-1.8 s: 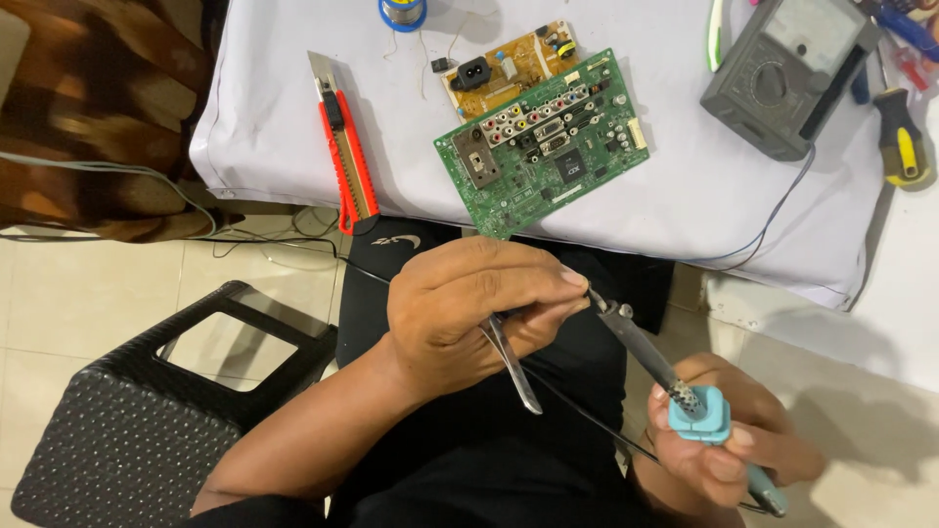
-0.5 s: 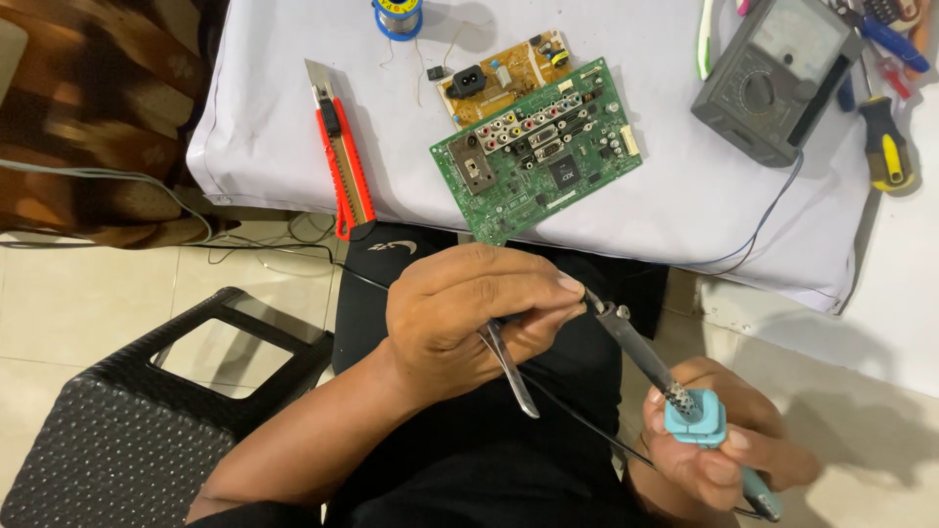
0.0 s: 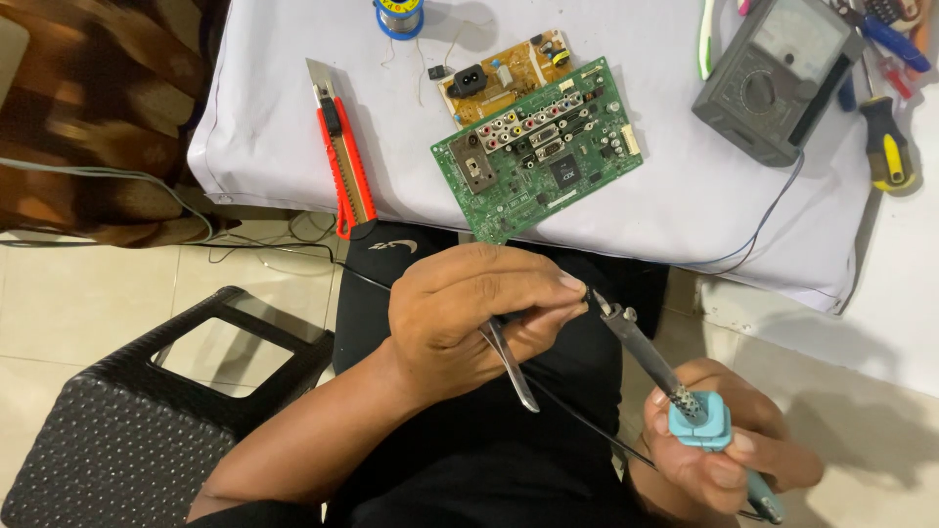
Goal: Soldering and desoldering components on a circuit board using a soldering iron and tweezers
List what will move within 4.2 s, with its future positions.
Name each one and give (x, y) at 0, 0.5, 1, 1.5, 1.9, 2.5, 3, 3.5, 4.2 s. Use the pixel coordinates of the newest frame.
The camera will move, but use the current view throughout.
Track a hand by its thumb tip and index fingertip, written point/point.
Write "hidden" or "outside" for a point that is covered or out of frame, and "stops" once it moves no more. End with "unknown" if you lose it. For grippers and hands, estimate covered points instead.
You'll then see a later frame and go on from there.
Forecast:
light blue soldering iron: (690, 408) (696, 408) (724, 311) (716, 329) (711, 329) (701, 324) (646, 313) (644, 292) (643, 342)
metal tweezers: (505, 353) (497, 351) (530, 296) (530, 319) (526, 324) (522, 327) (533, 310) (543, 345) (549, 426)
small black electronic component: (584, 296) (580, 300) (607, 335) (605, 368) (602, 369) (599, 368) (580, 345) (583, 329) (580, 385)
left hand: (578, 305)/(574, 292) (575, 305)/(569, 294) (593, 337)/(596, 332) (595, 358)/(584, 366) (589, 363)/(587, 371) (589, 361)/(588, 369) (576, 351)/(569, 340) (577, 327)/(582, 318) (576, 388)/(575, 384)
right hand: (725, 463)/(739, 442) (732, 455)/(746, 446) (627, 354)/(715, 382) (616, 376)/(708, 391) (613, 377)/(707, 392) (608, 373)/(702, 384) (583, 354)/(642, 357) (590, 338)/(651, 329) (586, 383)/(640, 378)

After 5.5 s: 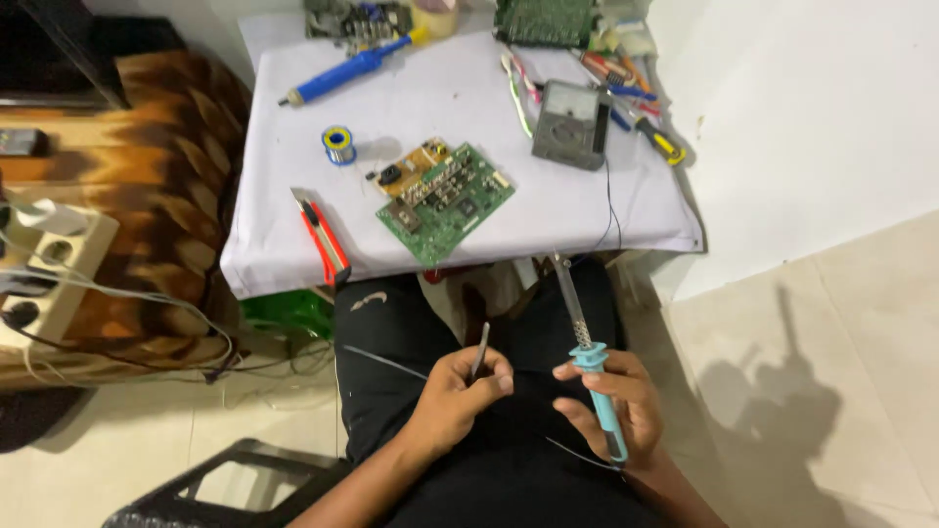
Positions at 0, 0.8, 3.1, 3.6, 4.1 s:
light blue soldering iron: (585, 348) (538, 337) (539, 131) (530, 127) (521, 133)
metal tweezers: (480, 356) (477, 356) (362, 190) stops
right hand: (558, 400)/(587, 383) (526, 391)/(543, 370) (515, 167)/(532, 143) (507, 163)/(523, 137) (503, 166)/(517, 130)

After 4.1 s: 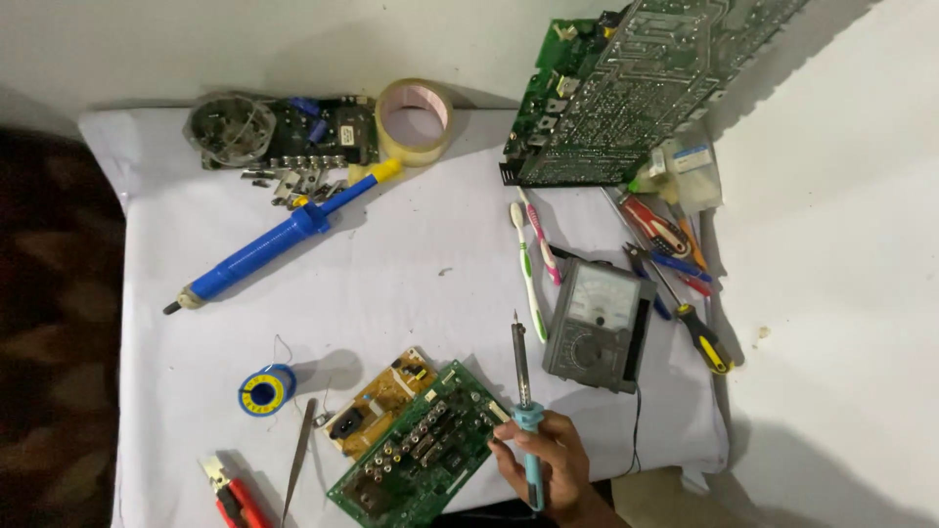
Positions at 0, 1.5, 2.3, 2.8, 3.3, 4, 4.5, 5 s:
light blue soldering iron: (527, 406) (554, 481) (535, 486) (551, 491) (499, 496) (447, 483) (470, 506) (453, 514)
small black electronic component: hidden hidden hidden (502, 511) (459, 527) (418, 527) (435, 520) outside
green circuit board with AV ports: (421, 450) (421, 450) (421, 450) (433, 438) (419, 496) (425, 489) stops
left hand: outside/(408, 523) (483, 506)/(485, 509) outside (403, 520)/(379, 478) outside outside/(412, 519) (418, 512)/(413, 508) outside
right hand: (497, 448)/(522, 428) (519, 506)/(535, 510) (501, 495)/(519, 518) (509, 499)/(536, 524) (464, 518)/outside (429, 510)/(446, 523) (438, 510)/(456, 519) outside

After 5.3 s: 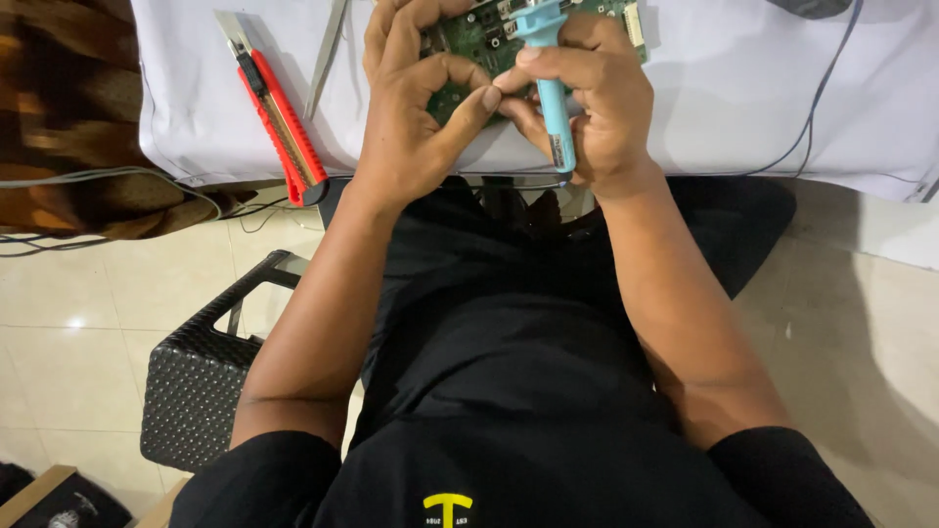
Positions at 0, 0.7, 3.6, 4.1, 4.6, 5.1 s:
light blue soldering iron: (538, 18) outside hidden hidden (612, 65) (636, 118)
metal tweezers: (327, 48) (327, 48) hidden (443, 80) (418, 80) (452, 104)
left hand: (498, 90)/(490, 100) (489, 69)/(476, 82) (461, 91)/(442, 90) (460, 90)/(457, 82) (463, 82)/(464, 68) (471, 75)/(468, 44)
right hand: (499, 90)/(532, 63) (551, 45)/(591, 10) unknown

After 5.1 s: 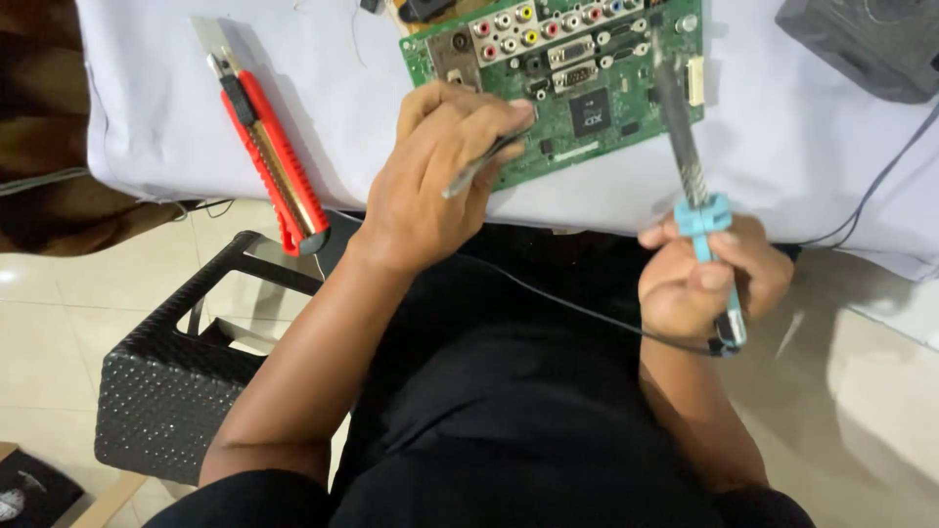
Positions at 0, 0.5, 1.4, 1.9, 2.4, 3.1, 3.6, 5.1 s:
light blue soldering iron: (700, 205) (664, 227) (667, 224) (664, 225) (659, 222) (652, 220) stops
left hand: (516, 139)/(522, 110) (517, 130)/(513, 85) (518, 132)/(511, 71) (513, 134)/(509, 74) (512, 121)/(512, 68) (516, 121)/(518, 70) (517, 122)/(518, 70) (524, 121)/(521, 74)
right hand: (714, 268)/(728, 236) (686, 260)/(706, 243) (696, 256)/(714, 243) (688, 259)/(704, 248) (685, 251)/(708, 236) (682, 248)/(692, 237) (676, 250)/(684, 236) (672, 248)/(679, 238)

